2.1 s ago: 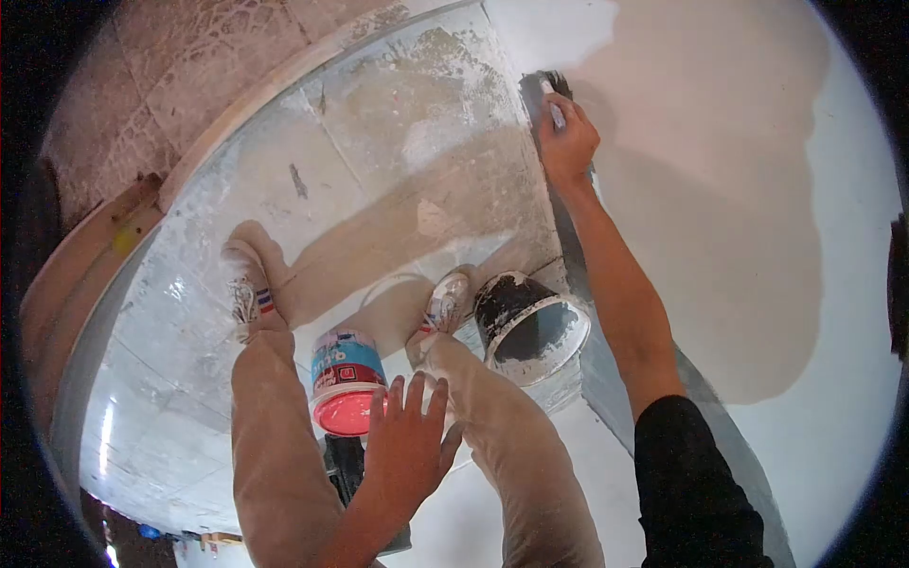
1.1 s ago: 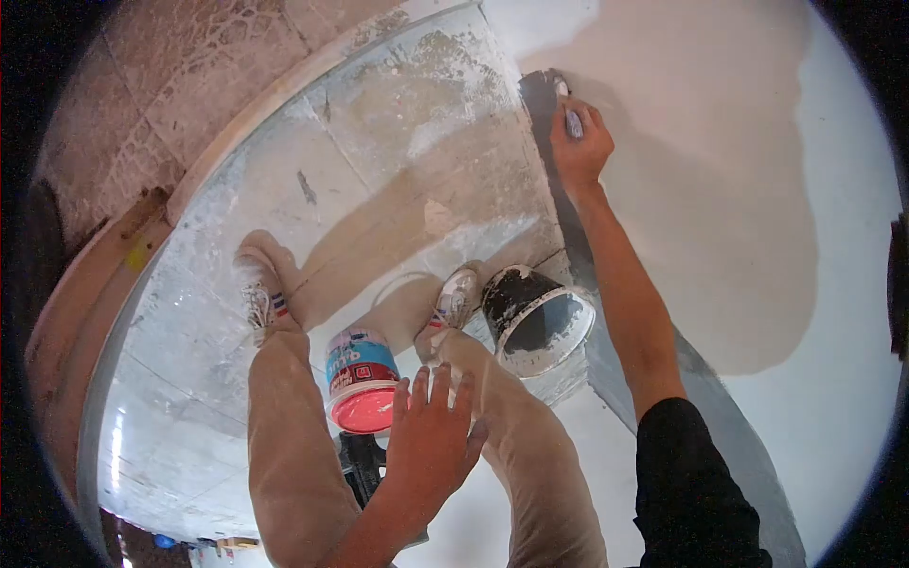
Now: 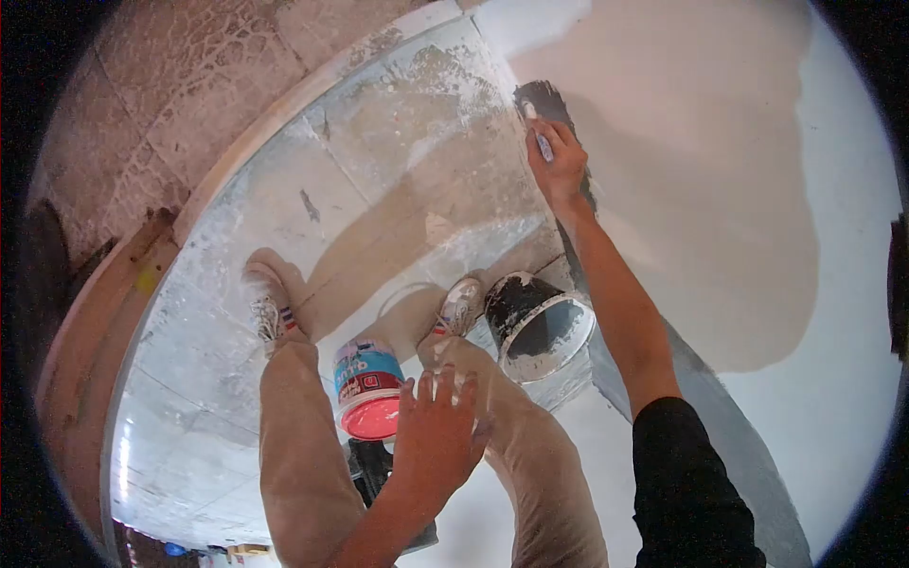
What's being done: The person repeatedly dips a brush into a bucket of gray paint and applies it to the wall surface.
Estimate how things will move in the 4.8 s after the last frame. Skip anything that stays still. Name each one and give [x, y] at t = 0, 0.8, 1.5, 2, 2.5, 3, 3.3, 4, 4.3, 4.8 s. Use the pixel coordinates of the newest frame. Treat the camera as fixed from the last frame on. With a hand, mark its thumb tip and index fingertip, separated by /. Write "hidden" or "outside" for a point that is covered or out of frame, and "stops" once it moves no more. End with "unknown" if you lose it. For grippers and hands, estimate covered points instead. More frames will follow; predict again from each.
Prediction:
paintbrush with a blue-and-white handle: [535, 124] [555, 117] [560, 123] [531, 112] [523, 121] [522, 121] [548, 111] [550, 123] [548, 108] [553, 113]
left hand: [487, 420]/[468, 376] [491, 417]/[471, 374] [489, 414]/[471, 371] [490, 412]/[469, 370] [491, 413]/[471, 368] [490, 412]/[472, 368] [497, 406]/[480, 363] [506, 408]/[490, 377] [495, 405]/[477, 375] [500, 401]/[484, 373]
right hand: [531, 138]/[533, 121] [550, 132]/[550, 118] [551, 141]/[552, 126] [524, 136]/[524, 116] [518, 147]/[513, 126] [520, 145]/[515, 125] [543, 135]/[540, 116] [545, 147]/[544, 126] [541, 129]/[540, 114] [548, 135]/[548, 117]

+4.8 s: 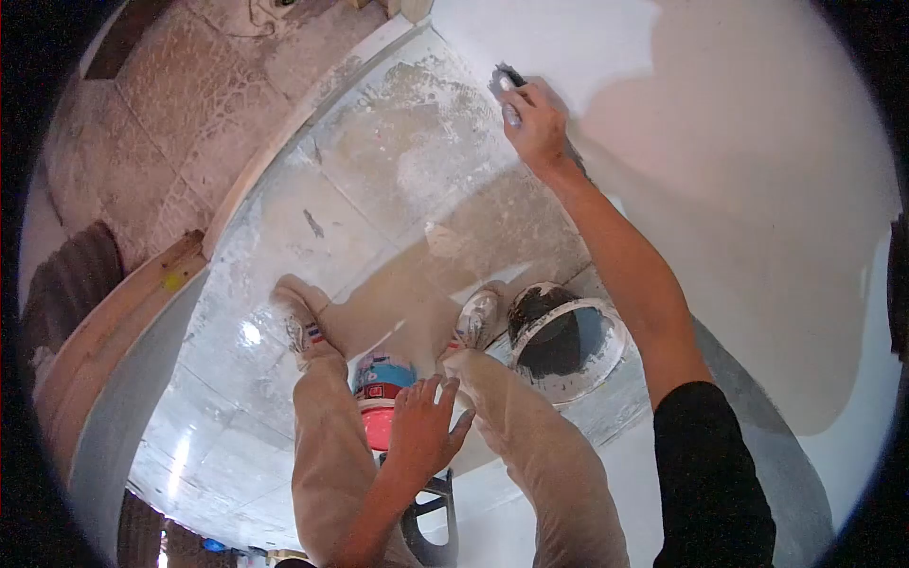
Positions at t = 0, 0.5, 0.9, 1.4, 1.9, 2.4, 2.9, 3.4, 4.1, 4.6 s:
paintbrush with a blue-and-white handle: [507, 92] [509, 92] [590, 300] [570, 341] [560, 337] [566, 336] [573, 352] [557, 342] [585, 358] [575, 347]
left hand: [469, 415]/[453, 382] [464, 414]/[448, 381] [476, 419]/[464, 387] [483, 420]/[476, 390] [475, 424]/[476, 397] [480, 430]/[477, 404] [483, 426]/[481, 397] [471, 423]/[472, 393] [469, 425]/[466, 395] [465, 425]/[461, 396]
right hand: [510, 117]/[501, 97] [512, 113]/[503, 98] [595, 319]/[600, 308] [565, 350]/[569, 344] [567, 345]/[566, 343] [558, 343]/[565, 336] [580, 361]/[581, 355] [555, 344]/[558, 339] [584, 368]/[586, 363] [578, 371]/[571, 357]

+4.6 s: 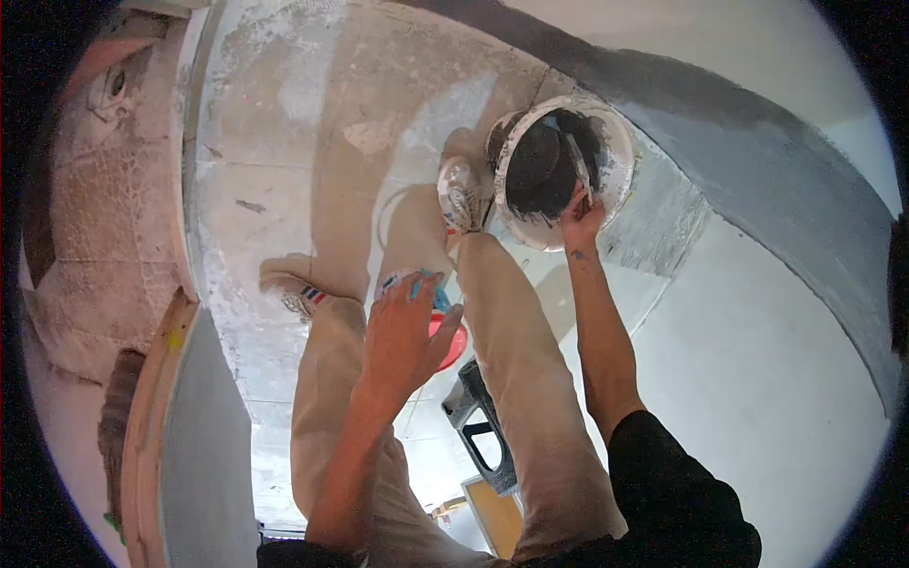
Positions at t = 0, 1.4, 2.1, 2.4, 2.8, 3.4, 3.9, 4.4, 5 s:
paintbrush with a blue-and-white handle: [579, 168] [574, 174] [678, 211] [644, 220] [659, 227] outside outside outside outside
left hand: [456, 312]/[438, 280] [448, 315]/[429, 281] [433, 318]/[417, 281] [412, 318]/[394, 281] [424, 325]/[408, 286] [414, 316]/[391, 283] [389, 309]/[361, 265] [357, 288]/[332, 247] [347, 296]/[320, 253]
right hand: [597, 193]/[582, 181] [594, 201]/[579, 191] [674, 222]/[669, 207] [656, 235]/[649, 226] [659, 235]/[654, 220] outside outside [294, 1]/outside [274, 6]/outside

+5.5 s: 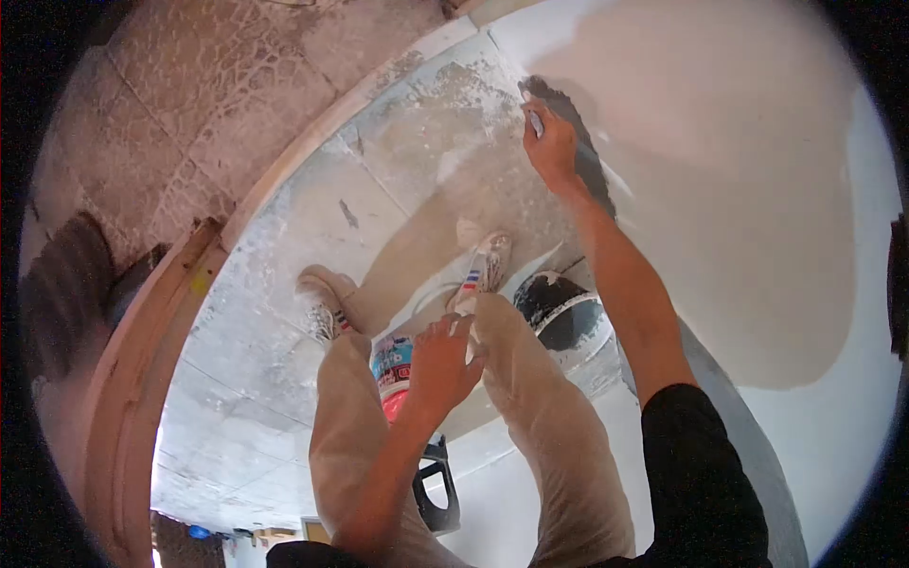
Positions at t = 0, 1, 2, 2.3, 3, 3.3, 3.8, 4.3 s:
paintbrush with a blue-and-white handle: [530, 105] [528, 106] [542, 135] [544, 133] [534, 91] [528, 106] [547, 101] [548, 94]
left hand: [483, 348]/[468, 320] [495, 360]/[480, 327] [500, 357]/[485, 324] [498, 359]/[483, 322] [496, 346]/[479, 314] stops
right hand: [527, 123]/[526, 103] [525, 119]/[519, 104] [546, 140]/[556, 136] [541, 141]/[544, 131] [531, 101]/[535, 86] [523, 116]/[528, 99] [546, 115]/[548, 101] [542, 111]/[546, 91]

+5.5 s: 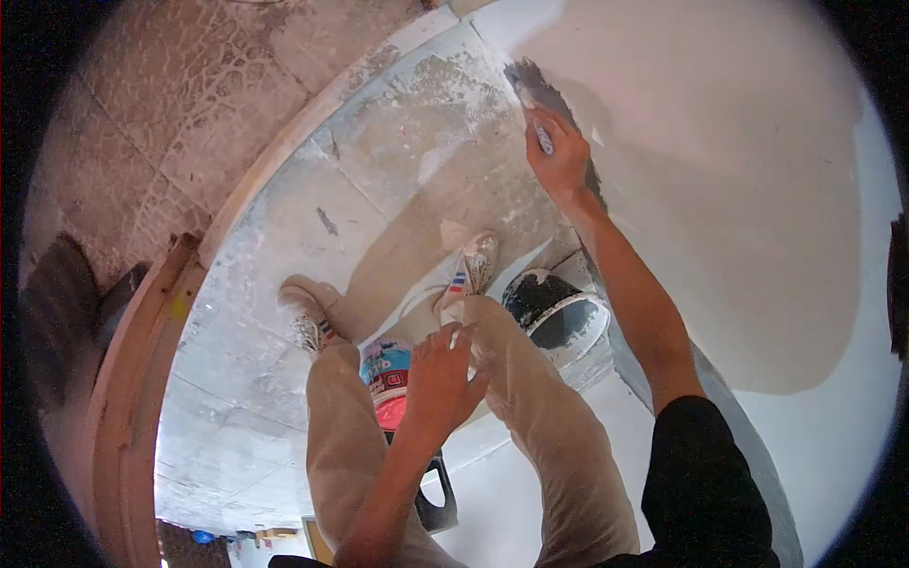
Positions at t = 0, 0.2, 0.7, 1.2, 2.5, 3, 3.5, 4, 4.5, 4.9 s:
paintbrush with a blue-and-white handle: [531, 109] [535, 95] [547, 104] [518, 86] [546, 110] [552, 114] [552, 122] [609, 215] [575, 380] [571, 329]
left hand: [488, 359]/[471, 329] [486, 357]/[470, 326] [488, 355]/[468, 322] [484, 355]/[466, 323] [492, 354]/[474, 319] [494, 360]/[476, 329] [494, 365]/[479, 335] [490, 387]/[479, 354] [480, 414]/[479, 392] [491, 413]/[490, 393]
right hand: [531, 127]/[530, 109] [534, 120]/[532, 101] [544, 128]/[542, 107] [517, 107]/[515, 87] [549, 129]/[550, 113] [550, 138]/[552, 119] [553, 141]/[551, 126] [601, 232]/[612, 212] [573, 383]/[576, 378] [570, 331]/[571, 328]

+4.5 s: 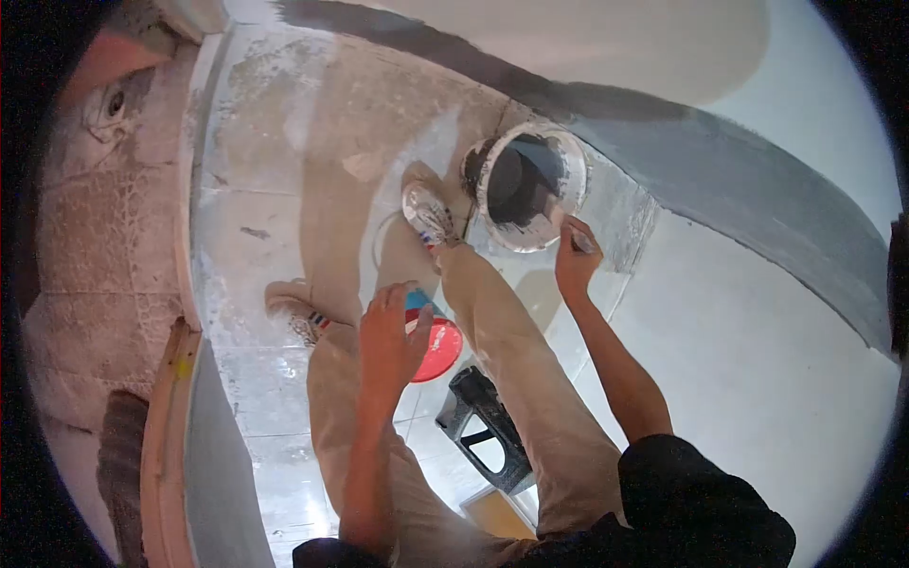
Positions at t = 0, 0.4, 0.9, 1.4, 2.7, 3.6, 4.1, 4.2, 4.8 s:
paintbrush with a blue-and-white handle: [564, 223] [543, 177] [517, 165] [542, 180] outside [230, 24] [233, 28] [229, 23] [226, 38]
left hand: [428, 313]/[413, 288] [457, 307]/[443, 285] [465, 297]/[446, 278] [470, 295]/[448, 272] [421, 317]/[394, 283] [343, 285]/[314, 260] [330, 276]/[303, 254] [332, 275]/[304, 252] [332, 264]/[307, 242]
right hand: [563, 227]/[564, 220] [543, 179]/[543, 176] [517, 168]/[516, 162] [565, 198]/[553, 194] [505, 21]/[496, 3] [234, 30]/[227, 25] [244, 39]/[234, 27] [238, 35]/[228, 23] [229, 43]/[225, 29]

